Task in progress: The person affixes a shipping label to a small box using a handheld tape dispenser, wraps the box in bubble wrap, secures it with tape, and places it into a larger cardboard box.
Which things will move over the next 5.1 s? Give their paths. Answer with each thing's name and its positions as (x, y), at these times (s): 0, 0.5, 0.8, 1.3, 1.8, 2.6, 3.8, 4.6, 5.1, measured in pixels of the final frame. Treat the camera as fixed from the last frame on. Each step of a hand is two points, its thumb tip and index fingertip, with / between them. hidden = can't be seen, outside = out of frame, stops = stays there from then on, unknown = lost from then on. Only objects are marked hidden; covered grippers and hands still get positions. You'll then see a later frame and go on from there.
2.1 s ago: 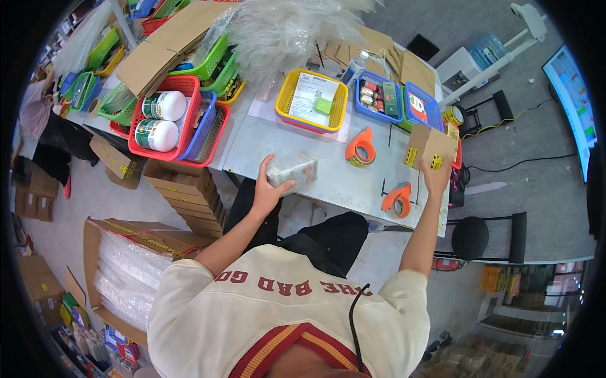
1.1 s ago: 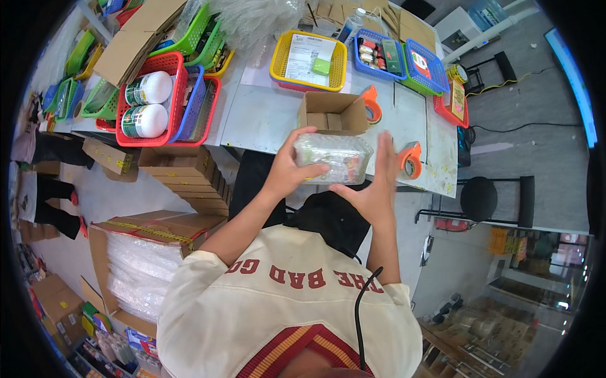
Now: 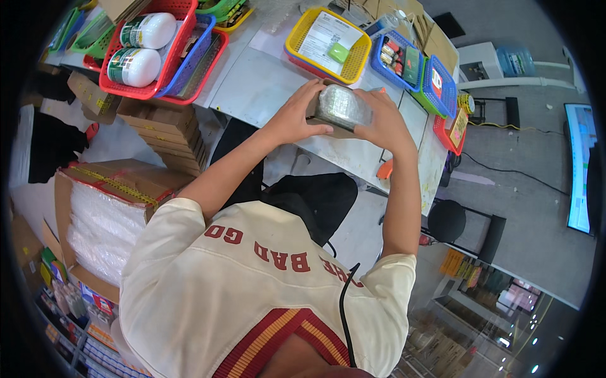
small cardboard box: (336, 117) (342, 126) (341, 126) (342, 126) (346, 126) (347, 129) (343, 137) stops
bubble-wrapped package: (343, 106) (345, 113) (341, 118) (333, 120) (329, 119) (330, 120) (347, 122) (335, 121) (333, 123)
left hand: (329, 128)/(324, 85) (329, 131)/(329, 89) (330, 136)/(332, 93) (329, 138)/(333, 92) (329, 138)/(334, 92) (329, 139)/(342, 96) (329, 141)/(340, 95) (332, 143)/(347, 99) (333, 145)/(347, 102)
right hand: (361, 127)/(360, 91) (365, 121)/(365, 102) (346, 132)/(354, 106) (340, 132)/(339, 113) (336, 139)/(335, 113) (329, 137)/(345, 111) (356, 145)/(368, 110) (343, 143)/(349, 110) (338, 141)/(340, 119)

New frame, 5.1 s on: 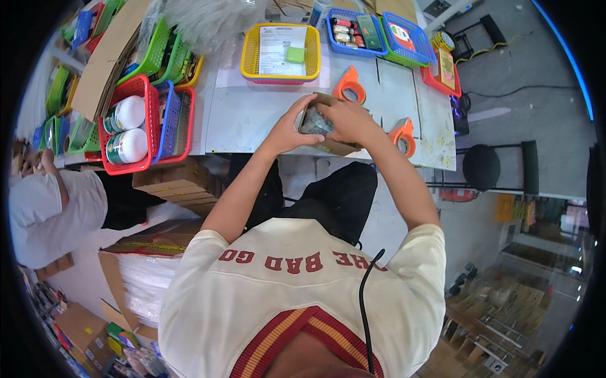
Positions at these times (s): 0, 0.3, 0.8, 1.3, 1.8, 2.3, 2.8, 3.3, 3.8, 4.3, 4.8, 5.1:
small cardboard box: (328, 126) (332, 128) (329, 140) (328, 134) (328, 137) (299, 129) (305, 127) (303, 127) (302, 125) stops
bubble-wrapped package: (317, 120) (318, 123) (328, 136) (326, 133) (326, 136) (298, 130) (302, 128) (301, 131) (299, 130) (296, 127) stops
small green packet: (295, 55) (295, 55) (295, 55) (295, 55) (295, 55) (319, 60) (351, 69) (333, 125) (331, 126) (326, 121) (318, 122) (322, 125)
left hand: (323, 140)/(318, 96) (322, 141)/(318, 99) (320, 159)/(312, 114) (324, 156)/(310, 114) (323, 156)/(310, 114) (294, 152)/(278, 110) (313, 161)/(316, 132) (314, 143)/(319, 133) (308, 139)/(316, 122) (306, 140)/(313, 120) (306, 134)/(309, 121) (305, 132)/(310, 121)
right hand: (329, 134)/(322, 113) (325, 135)/(319, 124) (354, 146)/(363, 144) (341, 136)/(344, 127) (354, 143)/(350, 135) (291, 61)/(291, 50) (354, 65)/(346, 61) (336, 127)/(345, 115) (332, 129)/(341, 114) (329, 123)/(335, 107) (325, 122)/(330, 109) (325, 118)/(331, 108)

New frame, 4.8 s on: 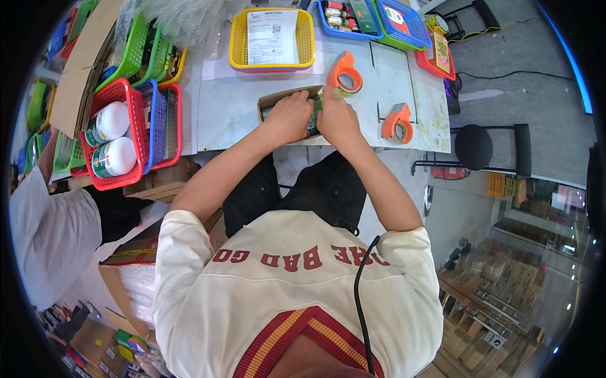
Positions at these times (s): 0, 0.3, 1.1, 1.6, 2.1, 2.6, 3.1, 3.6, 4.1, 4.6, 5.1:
left hand: (303, 124)/(305, 110) (302, 122)/(307, 110) (299, 125)/(307, 105) (299, 128)/(303, 113) (299, 127)/(303, 114) (280, 109)/(264, 86) (279, 122)/(256, 101) (282, 140)/(278, 128) (274, 120)/(265, 105) (271, 102)/(269, 94) (284, 106)/(277, 94)
right hand: (322, 111)/(328, 97) (322, 107)/(328, 96) (323, 106)/(323, 100) (322, 108)/(319, 100) (322, 102)/(319, 102) (330, 97)/(339, 89) (320, 102)/(328, 93) (304, 138)/(308, 116) (312, 128)/(319, 105) (315, 126)/(313, 119) (313, 130)/(328, 113)

